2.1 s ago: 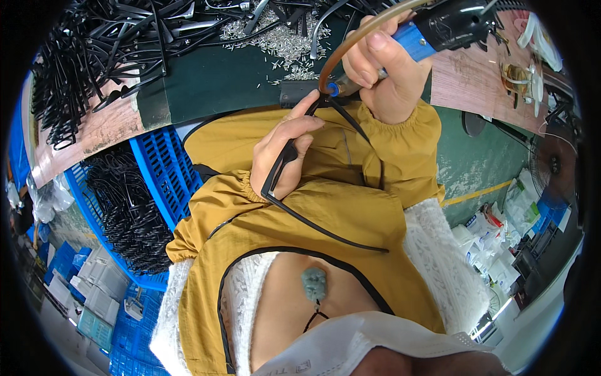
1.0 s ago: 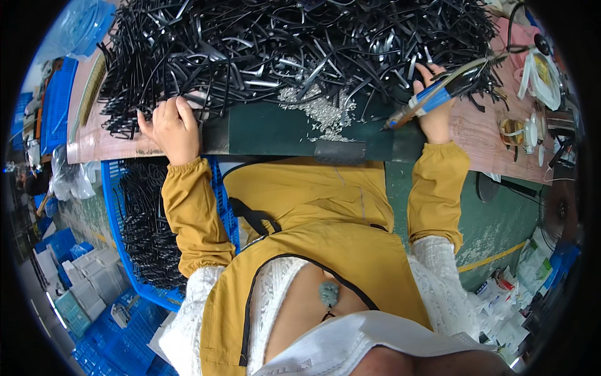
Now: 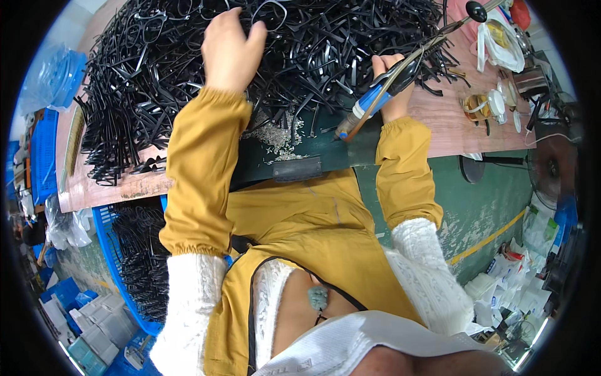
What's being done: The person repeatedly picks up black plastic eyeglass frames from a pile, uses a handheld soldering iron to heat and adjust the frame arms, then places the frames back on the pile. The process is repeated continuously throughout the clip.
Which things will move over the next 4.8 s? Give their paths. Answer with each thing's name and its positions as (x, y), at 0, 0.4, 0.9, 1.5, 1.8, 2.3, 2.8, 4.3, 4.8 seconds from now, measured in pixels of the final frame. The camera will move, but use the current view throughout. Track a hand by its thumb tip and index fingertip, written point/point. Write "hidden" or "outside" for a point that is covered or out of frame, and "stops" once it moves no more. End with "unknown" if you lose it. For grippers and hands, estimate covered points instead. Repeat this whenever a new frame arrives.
blue and black powered hand tool with hose: (373, 100) (373, 100) (373, 100) (373, 100) (373, 100) (373, 100) (373, 100) (373, 100) (343, 107)
black eyeglass frame: (254, 15) outside (243, 170) (269, 197) (278, 202) (249, 183) (237, 180) (285, 194) (282, 195)
black eyeglass temple arm: hidden hidden (371, 150) (326, 139) (321, 142) (312, 155) (287, 191) (301, 255) (252, 250)
black eyeglass temple arm: hidden hidden hidden hidden hidden hidden hidden (271, 145) (250, 139)
left hand: (255, 26)/(234, 12) (222, 6)/(225, 2) (222, 152)/(234, 146) (288, 199)/(265, 180) (297, 197)/(277, 185) (263, 180)/(248, 165) (221, 159)/(248, 156) (284, 168)/(291, 147) (278, 176)/(296, 169)
right hand: (373, 59)/(380, 63) (387, 54)/(389, 47) (409, 148)/(410, 144) (300, 150)/(299, 146) (296, 150)/(295, 147) (297, 165)/(286, 157) (206, 75)/(210, 73) (407, 107)/(403, 98) (361, 81)/(344, 67)

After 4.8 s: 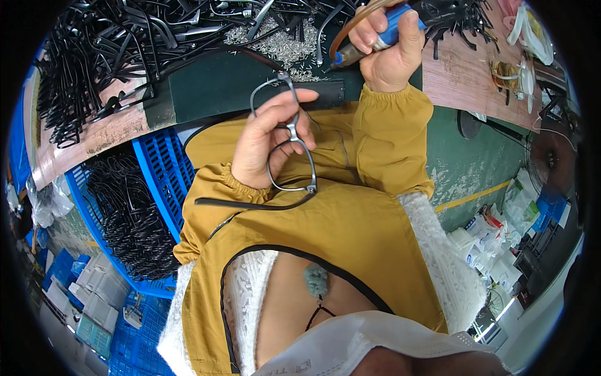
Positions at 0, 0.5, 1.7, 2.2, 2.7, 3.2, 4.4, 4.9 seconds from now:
blue and black powered hand tool with hose: (394, 25) (410, 69) (393, 38) (377, 33) (438, 35) (436, 26) stops
black eyeglass frame: (291, 130) (315, 149) (286, 149) (284, 151) (107, 205) hidden hidden hidden
black eyeglass temple arm: (252, 205) (241, 172) (355, 129) (350, 131) hidden hidden hidden hidden
black eyeglass temple arm: (249, 55) (268, 71) (330, 219) (325, 226) (100, 157) hidden hidden hidden
black eyeglass temple arm: hidden hidden hidden hidden hidden hidden (473, 121) (366, 83)
left hand: (288, 104)/(311, 97) (319, 113)/(329, 112) (303, 129)/(315, 117) (298, 131)/(306, 122) (126, 174)/(119, 171) (120, 87)/(122, 78) unknown
right hand: (423, 3)/outside (414, 61)/(402, 36) (403, 6)/(381, 14) (372, 14)/(361, 25) (452, 13)/(435, 10) (409, 9)/outside (471, 122)/(465, 106) (337, 80)/(335, 77)

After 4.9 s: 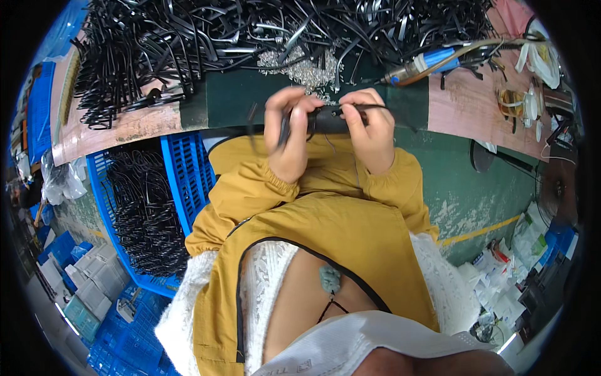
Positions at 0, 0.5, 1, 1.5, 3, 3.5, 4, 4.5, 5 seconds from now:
blue and black powered hand tool with hose: (439, 60) (439, 60) (439, 60) (439, 60) (439, 60) (433, 71) (415, 60) (410, 97) (419, 78)
black eyeglass frame: (285, 124) (295, 152) (244, 126) (242, 124) (314, 159) (309, 139) (320, 157) (327, 164) (323, 171)
black eyeglass temple arm: (376, 108) (349, 95) (310, 144) (310, 148) (332, 195) (300, 232) (268, 220) (252, 182) (266, 173)
black eyeglass temple arm: hidden hidden hidden hidden (348, 91) (302, 77) (286, 88) (294, 95) (295, 92)
left hand: (301, 105)/(299, 85) (315, 157)/(297, 132) (223, 105)/(254, 99) (215, 104)/(257, 102) (319, 136)/(340, 136) (310, 104)/(325, 92) (328, 130)/(341, 129) (334, 132)/(344, 136) (329, 131)/(347, 142)
right hand: (351, 104)/(350, 102) (324, 96)/(324, 92) (274, 10)/(265, 1) outside (329, 108)/(329, 99) (471, 52)/(461, 31) (433, 31)/(418, 33) (410, 88)/(397, 82) (430, 60)/(414, 59)

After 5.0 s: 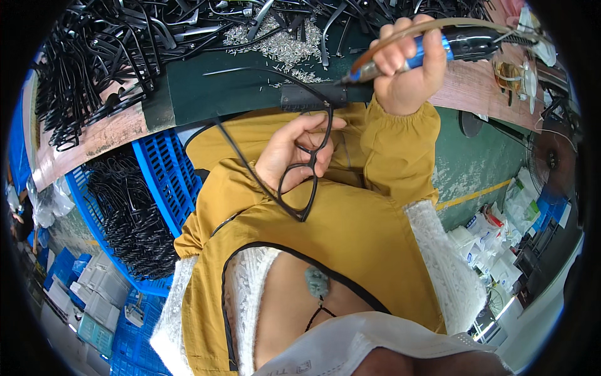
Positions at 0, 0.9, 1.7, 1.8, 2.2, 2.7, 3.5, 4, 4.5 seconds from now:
blue and black powered hand tool with hose: (423, 51) (407, 41) (408, 42) (405, 44) (391, 30) (390, 35) (435, 51) (449, 46) (449, 46)
black eyeglass frame: (313, 158) (295, 155) (299, 153) (299, 153) (298, 155) (296, 156) (161, 165) (99, 114) hidden
black eyeglass temple arm: (249, 167) (358, 134) (357, 136) (357, 137) (356, 137) (353, 140) hidden hidden hidden
black eyeglass temple arm: (272, 71) (333, 217) (340, 210) (338, 210) (335, 216) (333, 217) (223, 116) hidden hidden
left hand: (315, 112)/(338, 123) (306, 135)/(318, 127) (310, 133)/(319, 125) (308, 133)/(318, 125) (310, 132)/(315, 128) (312, 131)/(315, 128) (190, 143)/(175, 138) (94, 119)/(70, 121) outside
right hand: (436, 31)/(417, 28) (390, 11)/outside (393, 7)/(390, 7) (391, 6)/(388, 5) outside (374, 2)/outside (442, 32)/(431, 24) (437, 12)/(425, 3) (393, 20)/outside

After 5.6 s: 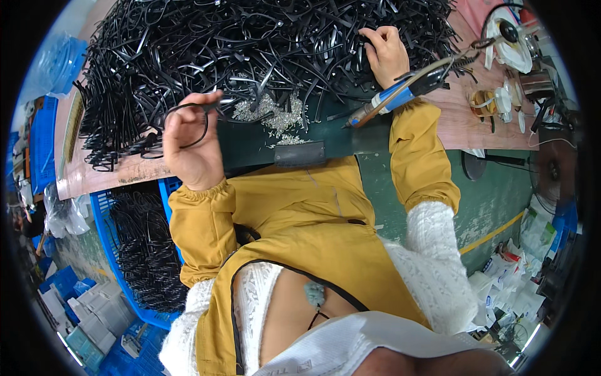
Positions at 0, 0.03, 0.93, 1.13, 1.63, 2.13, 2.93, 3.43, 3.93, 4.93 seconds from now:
blue and black powered hand tool with hose: (394, 97) (394, 97) (394, 97) (394, 97) (394, 97) (394, 97) (394, 97) (394, 97) (394, 87) (351, 133)
black eyeglass frame: (207, 109) (208, 114) (263, 160) (268, 175) (281, 187) (228, 170) (294, 197) (293, 195) (288, 180) (302, 200)
black eyeglass temple arm: (364, 39) (365, 41) (336, 150) (336, 128) (332, 147) (267, 176) (299, 208) (301, 202) (296, 188) (292, 205)
black eyeglass temple arm: hidden hidden hidden hidden hidden (260, 94) (329, 136) (311, 124) (286, 114) (262, 141)
left hand: (168, 108)/(185, 103) (175, 111)/(190, 105) (257, 149)/(257, 144) (286, 179)/(261, 163) (305, 187)/(286, 174) (217, 155)/(231, 145) (293, 180)/(317, 176) (295, 176)/(316, 171) (282, 150)/(297, 134) (304, 173)/(312, 172)
right hand: (368, 44)/(364, 32) (369, 44)/(364, 33) (321, 149)/(321, 144) (309, 140)/(311, 134) (304, 143)/(303, 142) (274, 124)/(264, 111) (316, 139)/(312, 134) (299, 138)/(297, 134) (417, 87)/(411, 75) (379, 133)/(356, 104)

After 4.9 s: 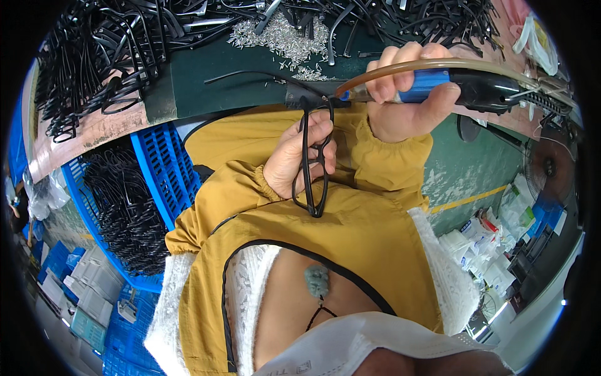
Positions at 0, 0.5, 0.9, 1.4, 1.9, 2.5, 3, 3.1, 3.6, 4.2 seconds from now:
blue and black powered hand tool with hose: (423, 85) (403, 81) (411, 39) (422, 34) (437, 38) (437, 38) (437, 38) (437, 38) (431, 34) (403, 40)
black eyeglass frame: (319, 153) (314, 153) (298, 143) (279, 117) (282, 108) (287, 132) (275, 130) (282, 139) (316, 151) (306, 154)
black eyeglass temple arm: (305, 160) (298, 155) (272, 146) (245, 110) (391, 111) (378, 73) (369, 112) (369, 124) (363, 127) (359, 120)
black eyeglass temple arm: (268, 74) (265, 76) (280, 57) (239, 24) (284, 98) (329, 183) (316, 195) (326, 207) (359, 206) (352, 212)
left hand: (325, 120)/(331, 119) (324, 118)/(331, 117) (286, 110)/(319, 108) (268, 89)/(295, 84) (277, 67)/(277, 69) (320, 141)/(284, 109) (302, 123)/(281, 96) (307, 124)/(304, 106) (313, 142)/(332, 117) (310, 143)/(328, 122)
right hand: (458, 96)/(427, 48) (431, 92)/(396, 58) (456, 42)/(414, 21) (454, 28)/(427, 11) (370, 103)/(370, 96) (333, 75)/(339, 68) (334, 99)/(336, 91) (339, 106)/(336, 97) (455, 26)/(444, 7) (393, 14)/(372, 8)

